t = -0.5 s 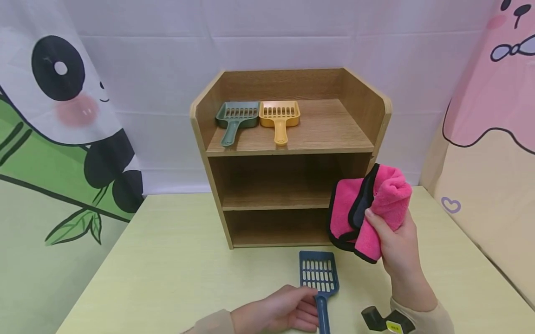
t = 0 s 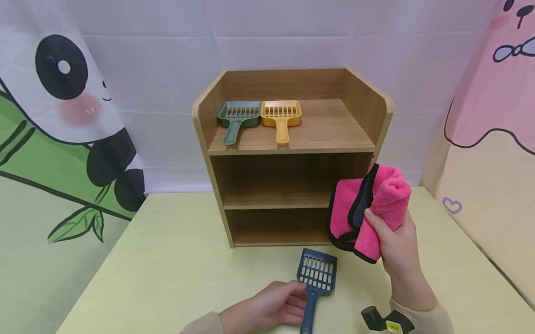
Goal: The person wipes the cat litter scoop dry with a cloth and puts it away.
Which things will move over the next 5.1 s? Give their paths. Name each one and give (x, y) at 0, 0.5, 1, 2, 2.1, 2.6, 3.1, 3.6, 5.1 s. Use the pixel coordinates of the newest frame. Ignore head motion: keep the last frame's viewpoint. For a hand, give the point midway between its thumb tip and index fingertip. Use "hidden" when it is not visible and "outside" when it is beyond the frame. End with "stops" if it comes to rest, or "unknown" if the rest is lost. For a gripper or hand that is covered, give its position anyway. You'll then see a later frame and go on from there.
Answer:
blue litter scoop: (316, 280) (307, 275) (302, 268) (301, 265) (298, 266) (289, 260) (265, 244) (253, 233) (292, 232)
pink cloth with black trim: (369, 211) (370, 211) (368, 211) (369, 211) (369, 211) (353, 225) (336, 240) (346, 235) (327, 243)
left hand: (301, 291) (276, 273) (259, 254) (254, 248) (252, 248) (240, 245) (214, 237) (198, 230) (238, 228)
right hand: (364, 203) (365, 202) (364, 203) (364, 203) (364, 203) (356, 206) (338, 210) (345, 213) (315, 217)

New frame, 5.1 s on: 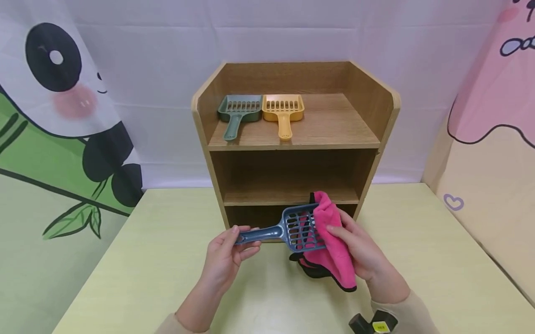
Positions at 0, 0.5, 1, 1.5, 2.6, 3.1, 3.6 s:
blue litter scoop: (293, 230) (298, 231) (297, 231) (303, 258) (308, 263) (309, 255) (310, 274)
pink cloth with black trim: (329, 241) (330, 245) (334, 243) (319, 231) (319, 241) (327, 237) (311, 248)
left hand: (239, 226) (265, 234) (264, 238) (266, 254) (276, 258) (278, 255) (281, 265)
right hand: (317, 215) (316, 221) (321, 219) (312, 231) (312, 239) (319, 234) (302, 247)

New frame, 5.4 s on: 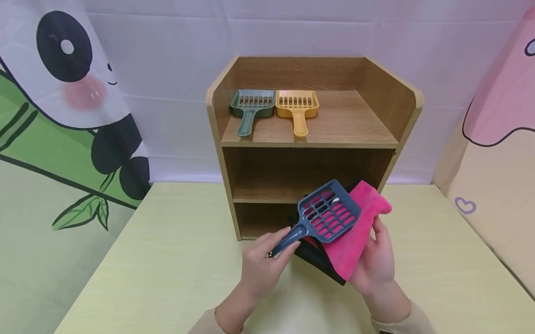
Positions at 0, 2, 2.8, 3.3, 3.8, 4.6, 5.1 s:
blue litter scoop: (320, 219) (326, 225) (320, 231) (325, 251) (320, 251) (315, 241) (302, 244)
pink cloth with black trim: (349, 232) hidden (355, 235) (355, 241) (356, 246) (343, 240) (334, 236)
left hand: (288, 237) (302, 247) (292, 247) (288, 255) (287, 254) (279, 246) (282, 249)

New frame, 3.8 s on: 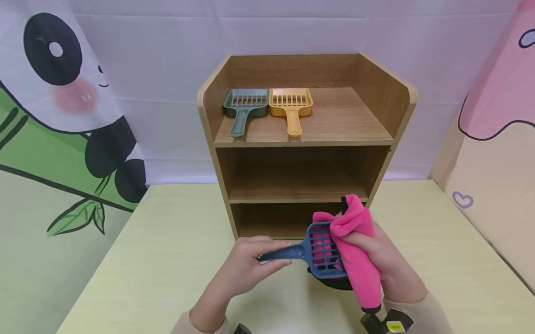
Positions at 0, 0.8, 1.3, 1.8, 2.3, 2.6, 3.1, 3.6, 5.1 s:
blue litter scoop: (317, 250) (312, 240) (298, 244) (307, 247) (310, 239) (308, 245) (308, 243) (308, 238) (312, 226)
pink cloth with black trim: (353, 245) (340, 239) (331, 235) (327, 228) (337, 224) (327, 232) (329, 233) (336, 225) (347, 230)
left hand: (284, 255) (276, 247) (279, 250) (287, 252) (282, 248) (284, 249) (286, 250) (282, 246) (283, 240)

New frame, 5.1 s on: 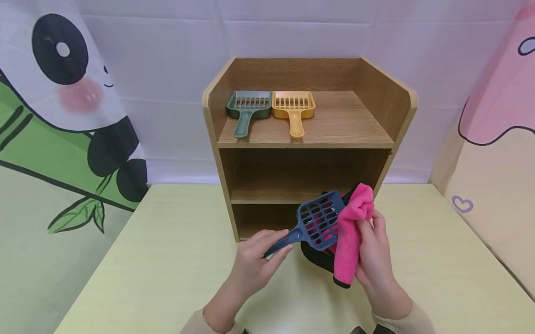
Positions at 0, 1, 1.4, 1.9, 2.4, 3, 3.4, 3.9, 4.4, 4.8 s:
blue litter scoop: (313, 226) (324, 224) (325, 224) (324, 222) (324, 226) (323, 224) (322, 226) (311, 236) (309, 262) (312, 286)
pink cloth with black trim: (348, 232) (343, 229) (355, 222) (343, 230) (365, 217) (345, 231) (350, 227) (347, 224) (334, 240) (317, 261)
left hand: (284, 240) (302, 251) (299, 249) (300, 248) (297, 248) (297, 246) (295, 246) (280, 246) (278, 262) (284, 276)
right hand: (351, 207) (332, 217) (348, 209) (332, 219) (358, 207) (335, 218) (340, 212) (332, 216) (321, 237) (303, 260)

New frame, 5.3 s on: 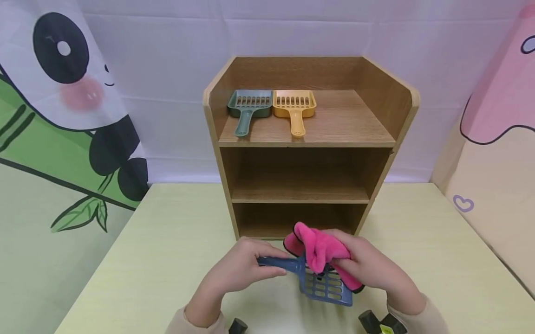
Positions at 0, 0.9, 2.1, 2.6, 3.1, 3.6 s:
blue litter scoop: (313, 276) (295, 250) (308, 245) (310, 240) (309, 241) (306, 243)
pink cloth with black trim: (322, 251) (332, 233) (332, 235) (334, 229) (332, 232) (325, 232)
left hand: (280, 266) (280, 251) (284, 249) (282, 246) (285, 248) (286, 249)
right hand: (313, 245) (309, 246) (311, 239) (326, 229) (320, 232) (317, 234)

